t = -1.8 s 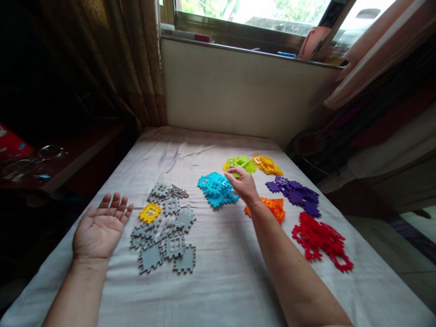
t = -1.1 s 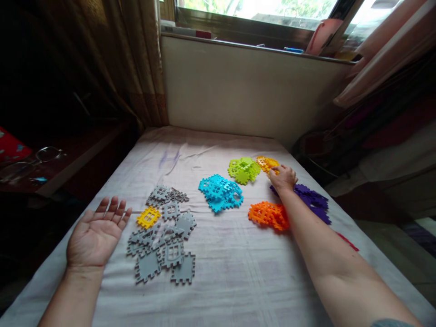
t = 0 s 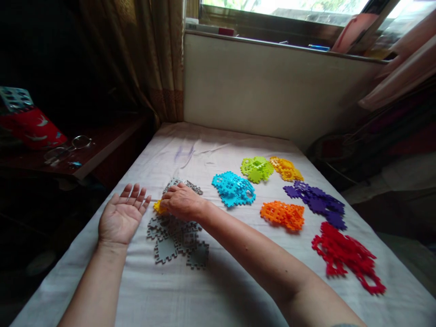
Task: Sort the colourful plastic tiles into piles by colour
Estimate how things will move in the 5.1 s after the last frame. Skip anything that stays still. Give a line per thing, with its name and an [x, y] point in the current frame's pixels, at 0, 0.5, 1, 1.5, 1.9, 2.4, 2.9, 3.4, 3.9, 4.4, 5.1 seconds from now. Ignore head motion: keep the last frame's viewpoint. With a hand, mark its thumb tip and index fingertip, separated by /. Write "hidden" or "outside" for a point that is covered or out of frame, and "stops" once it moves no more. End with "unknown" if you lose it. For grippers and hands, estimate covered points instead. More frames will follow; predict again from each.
yellow square window tile: [159, 207] [271, 160] [286, 166] hidden hidden hidden hidden hidden hidden hidden hidden
solid grey square tile: [199, 214] [199, 214] [199, 214] [199, 214] [199, 214] [199, 214] [215, 244] [250, 226] [254, 229] [254, 229] hidden
solid grey square tile: [198, 255] [198, 255] [198, 255] [198, 255] [198, 255] [198, 255] [198, 255] [198, 255] [198, 255] [214, 239] [254, 229]
left hand: [119, 193]/[128, 187] [120, 193]/[129, 187] [119, 192]/[128, 186] [121, 193]/[130, 187] [125, 191]/[134, 187] [180, 208]/[181, 198] [200, 279]/[197, 233] [198, 264]/[192, 227] [190, 253]/[188, 230] [191, 260]/[189, 232] [183, 262]/[182, 232]
right hand: [165, 210]/[165, 209] [270, 160]/[273, 158] [291, 166]/[292, 162] [177, 186]/[179, 174] [173, 207]/[173, 201] [229, 238]/[222, 234] [216, 260]/[215, 245] [252, 235]/[252, 229] [229, 250]/[230, 237] [217, 258]/[220, 246] [258, 242]/[261, 233]

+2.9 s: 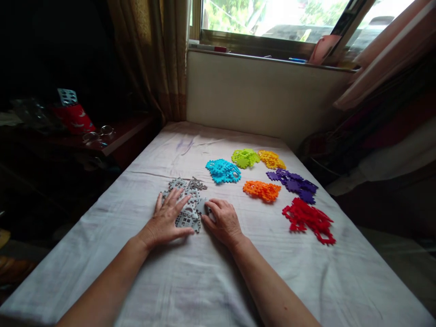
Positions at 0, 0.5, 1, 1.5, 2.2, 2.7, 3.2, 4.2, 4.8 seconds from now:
solid grey square tile: [204, 208] [232, 196] [235, 197] [235, 197] hidden hidden hidden hidden hidden
solid grey square tile: [191, 224] [191, 224] [191, 224] [205, 208] [237, 200] stops
grey square window tile: [183, 204] [183, 204] [183, 204] [183, 204] [183, 204] [183, 204] [203, 217] [229, 211] [229, 211]
grey triangular tile: hidden hidden hidden hidden hidden hidden hidden [191, 207] [210, 194]
left hand: [191, 227]/[190, 196] [189, 217]/[186, 191] [184, 208]/[183, 194] [185, 214]/[184, 195] [179, 217]/[179, 197] [188, 216]/[189, 197] [203, 223]/[206, 204] [188, 211]/[191, 201] [211, 199]/[213, 195]
right hand: [203, 216]/[204, 205] [233, 201]/[234, 198] [213, 209]/[215, 200] [204, 213]/[207, 205] [237, 206]/[241, 200] [234, 203]/[231, 204] [211, 215]/[208, 211] [243, 204]/[239, 205] [247, 200]/[243, 200]

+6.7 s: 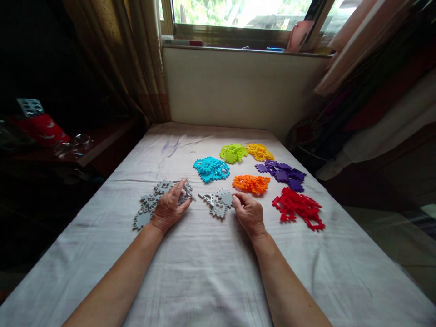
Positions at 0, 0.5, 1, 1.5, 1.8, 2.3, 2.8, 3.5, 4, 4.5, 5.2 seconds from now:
grey triangular tile: [187, 191] [200, 200] [216, 193] [213, 195] hidden hidden hidden hidden hidden hidden hidden
grey square window tile: hidden hidden [182, 202] [182, 203] [200, 204] [215, 204] [221, 192] stops
solid grey square tile: hidden hidden hidden hidden [163, 210] [163, 210] [166, 210] [200, 206] [205, 205] [205, 205] hidden
grey square cutout tile: hidden [163, 187] [163, 187] [163, 187] [163, 187] [163, 187] [163, 187] [163, 187] [167, 188] [171, 190] [204, 196]
left hand: [188, 198]/[186, 178] [197, 207]/[197, 187] [188, 205]/[184, 191] [183, 208]/[182, 197] [198, 212]/[198, 191] [202, 216]/[203, 194] [166, 212]/[159, 203] [200, 215]/[201, 197] [174, 195]/[168, 181] [172, 195]/[171, 186] [206, 198]/[206, 188]
right hand: [234, 196]/[230, 197] [209, 208]/[207, 209] [223, 197]/[221, 198] [225, 198]/[221, 194] [216, 203]/[215, 196] [220, 201]/[219, 196] [231, 193]/[231, 191] stops

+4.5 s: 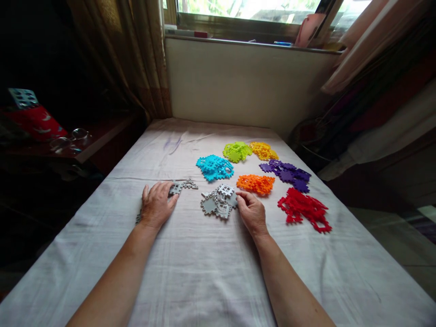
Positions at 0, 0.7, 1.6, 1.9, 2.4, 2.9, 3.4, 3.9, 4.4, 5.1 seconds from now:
grey square cutout tile: [174, 189] [210, 195] hidden hidden hidden hidden hidden hidden hidden hidden
grey triangular tile: [188, 184] [188, 184] [221, 192] [221, 199] hidden hidden hidden hidden hidden hidden
grey lattice tile: hidden [171, 188] [171, 188] [171, 188] [172, 187] [226, 198] hidden hidden hidden hidden
small grey tile: hidden hidden [156, 196] [156, 196] [156, 196] [156, 196] [152, 196] [171, 193] [226, 193] hidden
grey square window tile: hidden hidden hidden hidden hidden [150, 203] [150, 203] [150, 203] [150, 203] [164, 198]
left hand: [174, 194]/[173, 184] [210, 197]/[209, 187] [222, 200]/[221, 193] [225, 205]/[223, 199] [172, 192]/[168, 185] [228, 204]/[226, 192] [157, 191]/[149, 185] [173, 195]/[169, 186] [228, 200]/[225, 182] [169, 201]/[163, 192]

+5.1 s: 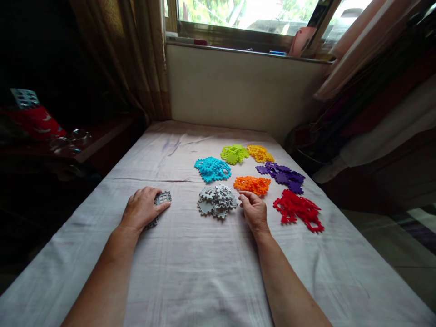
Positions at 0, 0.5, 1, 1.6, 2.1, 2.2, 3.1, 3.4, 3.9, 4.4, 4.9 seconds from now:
grey square window tile: [163, 198] [207, 199] [201, 208] [201, 208] hidden hidden hidden hidden hidden hidden hidden
solid grey square tile: [148, 219] [148, 219] [149, 217] [185, 201] [205, 205] [205, 205] [205, 205] hidden hidden hidden hidden
pile of red tiles: [298, 210] [298, 210] [298, 210] [298, 210] [298, 210] [298, 210] [249, 188] [219, 194] [223, 198] stops
pile of orange tiles: [252, 185] [252, 185] [252, 185] [252, 185] [252, 185] [252, 185] [241, 175] [218, 169] stops
pile of purple tiles: [283, 175] [283, 175] [283, 175] [283, 175] [283, 175] [283, 175] [283, 175] [283, 175] [278, 175] [248, 185] [248, 185]
pile of light blue tiles: [213, 169] [213, 169] [213, 169] [213, 169] [213, 169] [213, 169] [213, 169] [203, 163] stops
pile of yellow tiles: [260, 153] [260, 153] [260, 153] [260, 153] [260, 153] [260, 153] [260, 153] [260, 153] [260, 153] [260, 153] [247, 154]
pile of grey tiles: hidden hidden hidden hidden [215, 201] [215, 201] [215, 201] [187, 208] stops
left hand: [167, 201]/[161, 193] [212, 207]/[205, 193] [155, 219]/[148, 202] [190, 204]/[187, 194] [172, 188]/[172, 189] [165, 188]/[165, 189] [168, 190]/[171, 192] [168, 189]/[169, 189] [170, 186]/[170, 186] [167, 186]/[167, 186] [165, 186]/[166, 187]
right hand: [241, 193]/[238, 193] [240, 194]/[236, 193] [240, 195]/[236, 194] [238, 196]/[235, 194] [240, 194]/[236, 193] [239, 195]/[235, 193] [246, 188]/[250, 182] [221, 180]/[220, 177] [286, 170]/[287, 170] [254, 159]/[250, 160] [246, 143]/[244, 146]

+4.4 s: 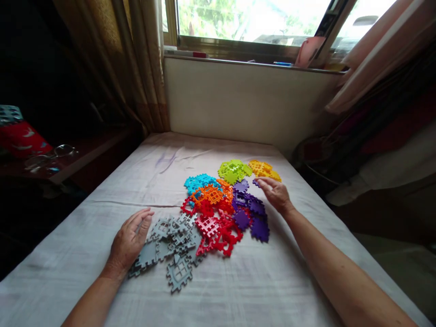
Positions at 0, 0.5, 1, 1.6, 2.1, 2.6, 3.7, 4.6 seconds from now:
pile of red tiles: [218, 232] [218, 232] [218, 232] [218, 232] [202, 256] [197, 233] hidden hidden
pile of purple tiles: [250, 213] [250, 213] [251, 214] [253, 215] [199, 195] [206, 190] stops
pile of lime green tiles: [234, 171] [231, 173] [189, 182] [165, 189] [165, 189] hidden hidden hidden
pile of yellow tiles: [264, 170] [250, 171] [200, 181] [170, 209] [164, 210] hidden hidden hidden
pile of grey tiles: [170, 247] [170, 247] [170, 247] [170, 247] [173, 259] [180, 246] [187, 234] [187, 234]
yellow open frame tile: hidden hidden [251, 191] [251, 191] [251, 191] [251, 191] hidden [231, 203]
purple square tile: hidden hidden [257, 184] [257, 184] [257, 184] [257, 184] hidden [222, 187]
purple triangular tile: hidden hidden hidden hidden [246, 206] [246, 206] hidden [238, 217]
left hand: [150, 218]/[153, 214] [146, 218]/[151, 215] [147, 217]/[151, 209] [160, 219]/[156, 206] [166, 222]/[160, 206] [172, 228]/[164, 210] [141, 217]/[140, 206] [123, 213]/[122, 205]
right hand: [256, 182]/[253, 181] [249, 160]/[247, 162] [195, 179]/[193, 178] [262, 201]/[268, 198] [200, 182]/[204, 177] [188, 262]/[194, 225] unknown

